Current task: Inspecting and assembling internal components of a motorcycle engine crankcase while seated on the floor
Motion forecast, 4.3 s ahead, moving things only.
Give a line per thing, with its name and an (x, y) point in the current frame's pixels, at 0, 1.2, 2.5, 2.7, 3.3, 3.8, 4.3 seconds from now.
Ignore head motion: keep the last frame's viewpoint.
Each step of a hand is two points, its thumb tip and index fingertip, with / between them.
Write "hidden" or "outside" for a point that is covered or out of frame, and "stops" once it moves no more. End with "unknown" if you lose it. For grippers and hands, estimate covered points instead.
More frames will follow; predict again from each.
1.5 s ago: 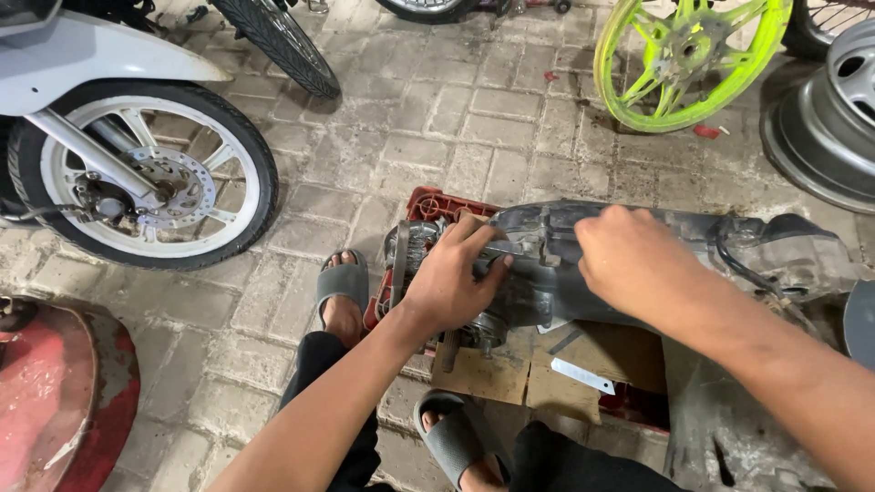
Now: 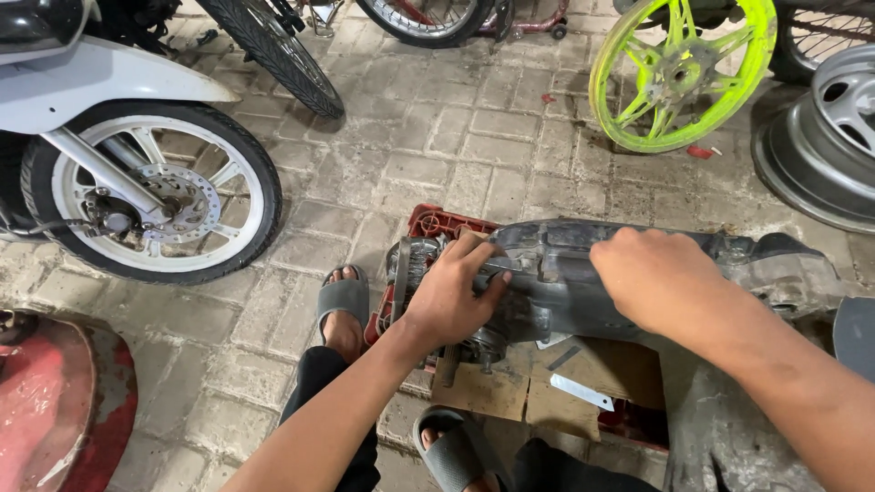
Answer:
small folded piece of dark gray sandpaper: hidden (597, 260) (597, 261) (598, 259) (604, 265) (615, 244) (605, 256)
right hand: (628, 275)/(629, 277) (622, 272)/(616, 268) (618, 280)/(606, 273) (620, 262)/(610, 259) (617, 283)/(607, 283) (630, 258)/(631, 267) (619, 271)/(614, 274)

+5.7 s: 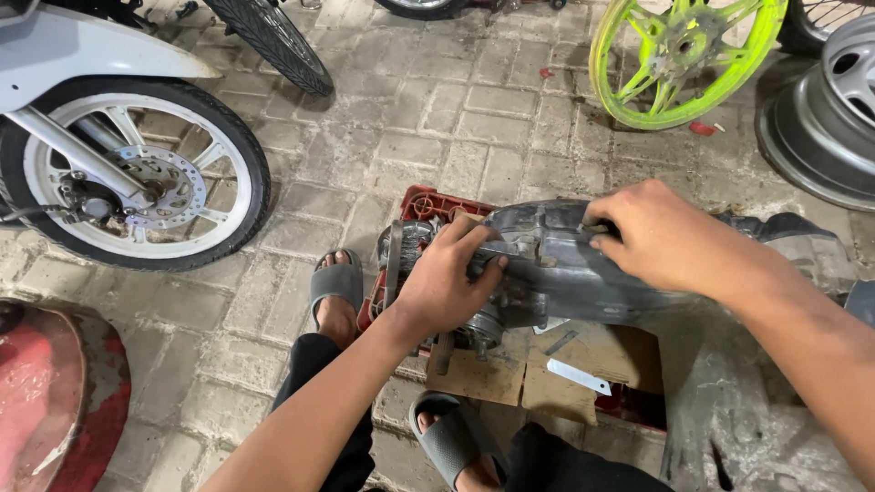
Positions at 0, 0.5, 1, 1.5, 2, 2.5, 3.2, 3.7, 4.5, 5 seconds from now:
small folded piece of dark gray sandpaper: (602, 230) (591, 247) (590, 248) (585, 243) (566, 252) (583, 254) (574, 235) (559, 238) (568, 240) (556, 246)
right hand: (604, 243)/(593, 232) (629, 244)/(584, 248) (614, 249)/(583, 249) (597, 240)/(587, 242) (573, 255)/(566, 254) (585, 268)/(576, 264) (561, 254)/(556, 255) (551, 253)/(535, 251) (563, 260)/(559, 264) (556, 259)/(537, 248)

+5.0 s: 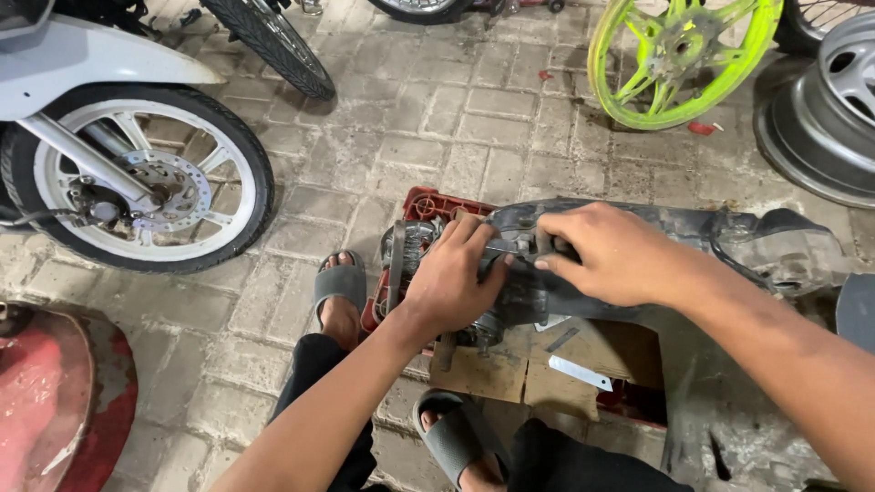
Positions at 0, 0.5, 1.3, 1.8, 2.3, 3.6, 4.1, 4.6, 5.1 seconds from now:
small folded piece of dark gray sandpaper: (555, 245) (547, 244) (550, 244) (552, 242) (564, 244) (561, 253) (560, 253) (549, 258) (547, 261)
right hand: (555, 258)/(536, 247) (547, 256)/(534, 250) (544, 250)/(547, 260) (547, 256)/(558, 265) (559, 255)/(568, 268) (566, 263)/(549, 252) (563, 262)/(539, 247) (556, 271)/(539, 254) (556, 271)/(543, 258)

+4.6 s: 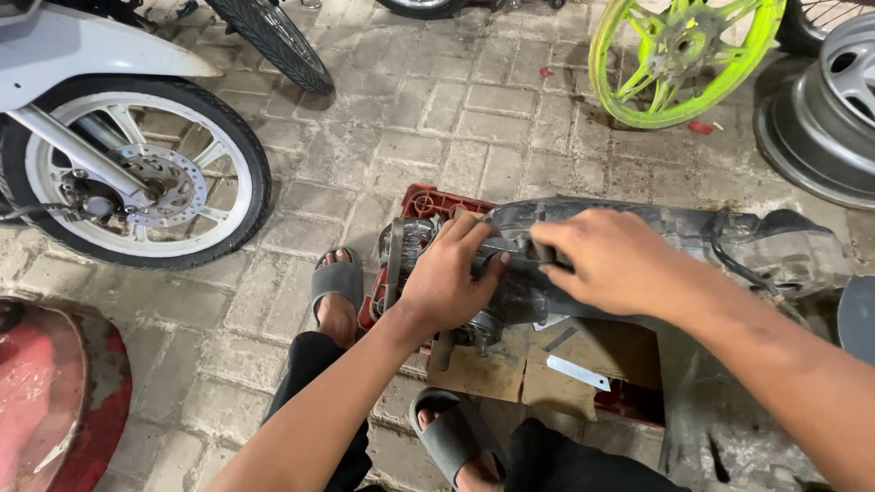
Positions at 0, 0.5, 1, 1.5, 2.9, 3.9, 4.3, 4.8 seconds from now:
small folded piece of dark gray sandpaper: (551, 254) (549, 257) (559, 247) (566, 241) (561, 266) (542, 254) (542, 252) (558, 248)
right hand: (558, 268)/(540, 251) (558, 267)/(544, 255) (564, 263)/(560, 256) (565, 260)/(564, 255) (576, 275)/(559, 273) (566, 241)/(548, 250) (563, 249)/(544, 257) (580, 245)/(562, 242)

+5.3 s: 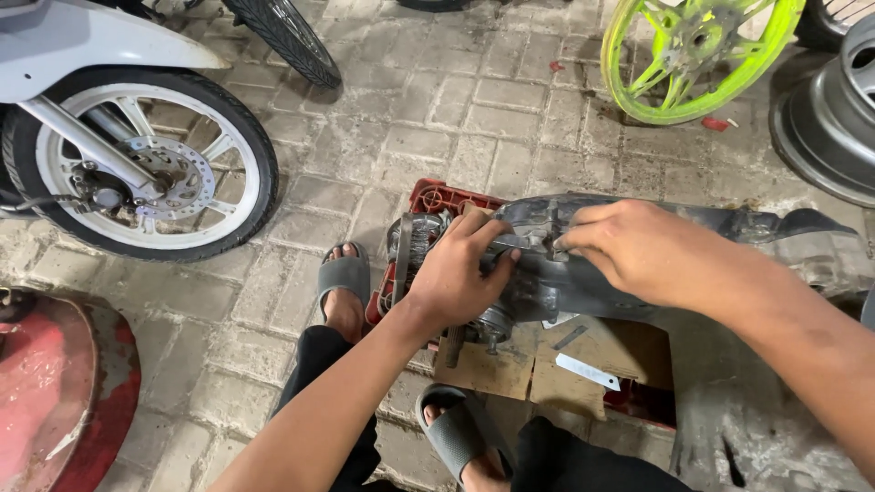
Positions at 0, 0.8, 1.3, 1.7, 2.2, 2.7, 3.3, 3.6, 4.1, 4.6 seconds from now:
right hand: (588, 252)/(572, 253) (599, 260)/(577, 256) (574, 271)/(570, 252) (572, 257)/(572, 241) (573, 251)/(569, 258) (573, 251)/(570, 255) (576, 239)/(576, 248) (575, 247)/(575, 255) (571, 242)/(576, 254) (570, 242)/(575, 257)

